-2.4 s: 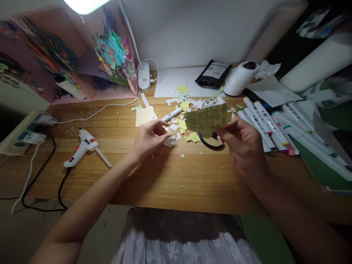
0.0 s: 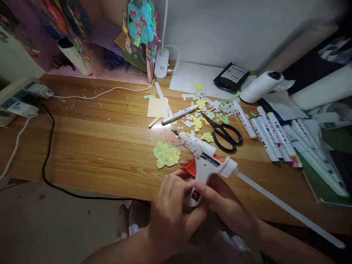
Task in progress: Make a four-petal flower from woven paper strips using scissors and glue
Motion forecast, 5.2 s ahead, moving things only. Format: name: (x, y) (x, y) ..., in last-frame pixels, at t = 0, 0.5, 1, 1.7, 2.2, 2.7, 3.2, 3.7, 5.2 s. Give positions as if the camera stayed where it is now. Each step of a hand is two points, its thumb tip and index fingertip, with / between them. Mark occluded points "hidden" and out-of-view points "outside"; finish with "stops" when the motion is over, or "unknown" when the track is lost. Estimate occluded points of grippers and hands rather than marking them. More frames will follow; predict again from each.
woven yellow-green paper piece: (166, 154) (168, 151) (168, 151) (170, 147) (176, 165) (172, 162) (171, 159) (172, 158) (166, 160)
white hot glue gun: (205, 163) (226, 172) (229, 184) (245, 167) (249, 164) (240, 162) (241, 164) (238, 164) (218, 163)
left hand: (200, 195)/(198, 190) (174, 165)/(174, 162) (173, 167)/(176, 162) (167, 163)/(172, 159) (168, 153)/(167, 158) (171, 158)/(172, 152) (175, 159)/(170, 155) (174, 159)/(171, 162) (167, 153)/(169, 153)
right hand: (196, 181)/(182, 166) (218, 181)/(206, 175) (218, 195)/(208, 200) (241, 176)/(225, 176) (248, 173)/(227, 171) (237, 170)/(220, 169) (235, 171)/(221, 166) (233, 172)/(218, 170) (213, 171)/(203, 178)

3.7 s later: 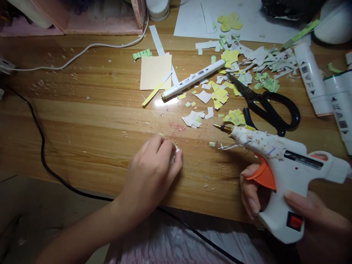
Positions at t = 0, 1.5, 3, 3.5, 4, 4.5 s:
woven yellow-green paper piece: (174, 153) (165, 157) stops
white hot glue gun: (291, 169) (251, 166) (238, 155) stops
left hand: (178, 154)/(174, 157) (168, 146)/(171, 145) stops
right hand: (284, 187)/(247, 171) (244, 184)/(221, 184) (231, 169)/(237, 199) (232, 167)/(234, 193) (230, 167)/(231, 191) (229, 167)/(235, 193)

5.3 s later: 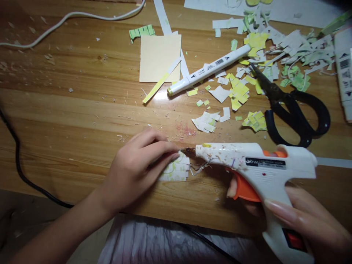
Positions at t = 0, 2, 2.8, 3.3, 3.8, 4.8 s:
woven yellow-green paper piece: (174, 167) (161, 185) (160, 177) (235, 129) (218, 131) (209, 100)
white hot glue gun: hidden (265, 213) (23, 94) (21, 91) stops

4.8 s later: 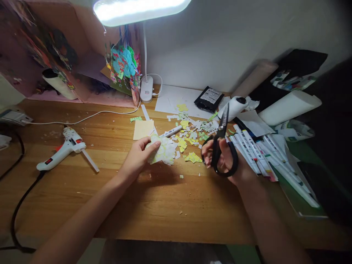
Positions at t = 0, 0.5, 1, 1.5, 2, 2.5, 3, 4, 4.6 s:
woven yellow-green paper piece: (163, 150) (159, 148) (163, 153) (161, 151) (163, 153) (161, 157) (161, 160) (158, 159) (156, 157)
black scissors: (221, 141) (175, 189) (180, 185) stops
left hand: (163, 143)/(161, 145) (156, 141)/(158, 144) (162, 146)/(162, 147) (161, 144)/(161, 146) (164, 147)/(165, 148) (166, 147)/(165, 149) (170, 150)/(167, 152) (168, 151)/(162, 156) (166, 149)/(159, 154)
right hand: (218, 139)/(207, 150) (179, 184)/(161, 202) (186, 186)/(165, 196) (184, 189)/(174, 198) (189, 186)/(174, 195) (188, 189)/(174, 199) (187, 188)/(175, 198) (186, 195)/(178, 200) (187, 196)/(179, 200)

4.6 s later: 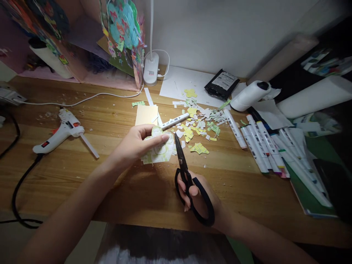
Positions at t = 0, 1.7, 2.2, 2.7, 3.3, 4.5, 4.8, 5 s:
woven yellow-green paper piece: (159, 146) (157, 123) (163, 123) (169, 132) (168, 134) (165, 136) (163, 135) (162, 135)
left hand: (171, 137)/(163, 142) (153, 121)/(151, 126) (163, 128)/(161, 126) (174, 136)/(172, 134) (177, 142)/(176, 137) (172, 137)/(167, 137) (170, 137)/(167, 136) (169, 138)/(165, 137)
right hand: (194, 190)/(182, 191) (202, 198)/(183, 202) (194, 187)/(173, 194) (194, 183)/(172, 190) (200, 186)/(180, 189) (193, 195)/(181, 193) (192, 194)/(182, 193) (197, 195)/(181, 194)

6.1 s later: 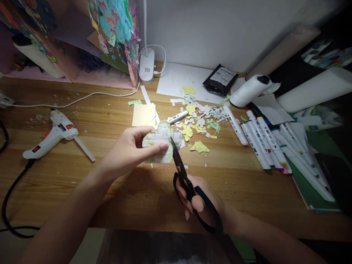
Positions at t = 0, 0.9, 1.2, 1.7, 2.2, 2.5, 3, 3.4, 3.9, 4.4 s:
woven yellow-green paper piece: (162, 142) (170, 150) (182, 155) (190, 155) (189, 157) (185, 161) (180, 169) (172, 172) (163, 177) (160, 178)
black scissors: (186, 182) (187, 178) (190, 184) (189, 184) (189, 185) (190, 188) (190, 197) (191, 197) (188, 192) (185, 190)
left hand: (169, 148)/(165, 147) (172, 142)/(166, 146) (179, 151)/(167, 151) (185, 159)/(178, 162) (178, 148)/(175, 162) (174, 148)/(167, 161) (176, 152)/(162, 167) (171, 153)/(153, 166) (167, 157)/(146, 167) (165, 158)/(147, 169)
right hand: (198, 206)/(184, 198) (212, 198)/(181, 200) (211, 195)/(184, 198) (210, 200)/(181, 200) (208, 204)/(184, 202) (200, 206)/(186, 205) (207, 214)/(187, 208) (205, 216)/(192, 208) (203, 212)/(182, 207) (199, 211)/(183, 204)

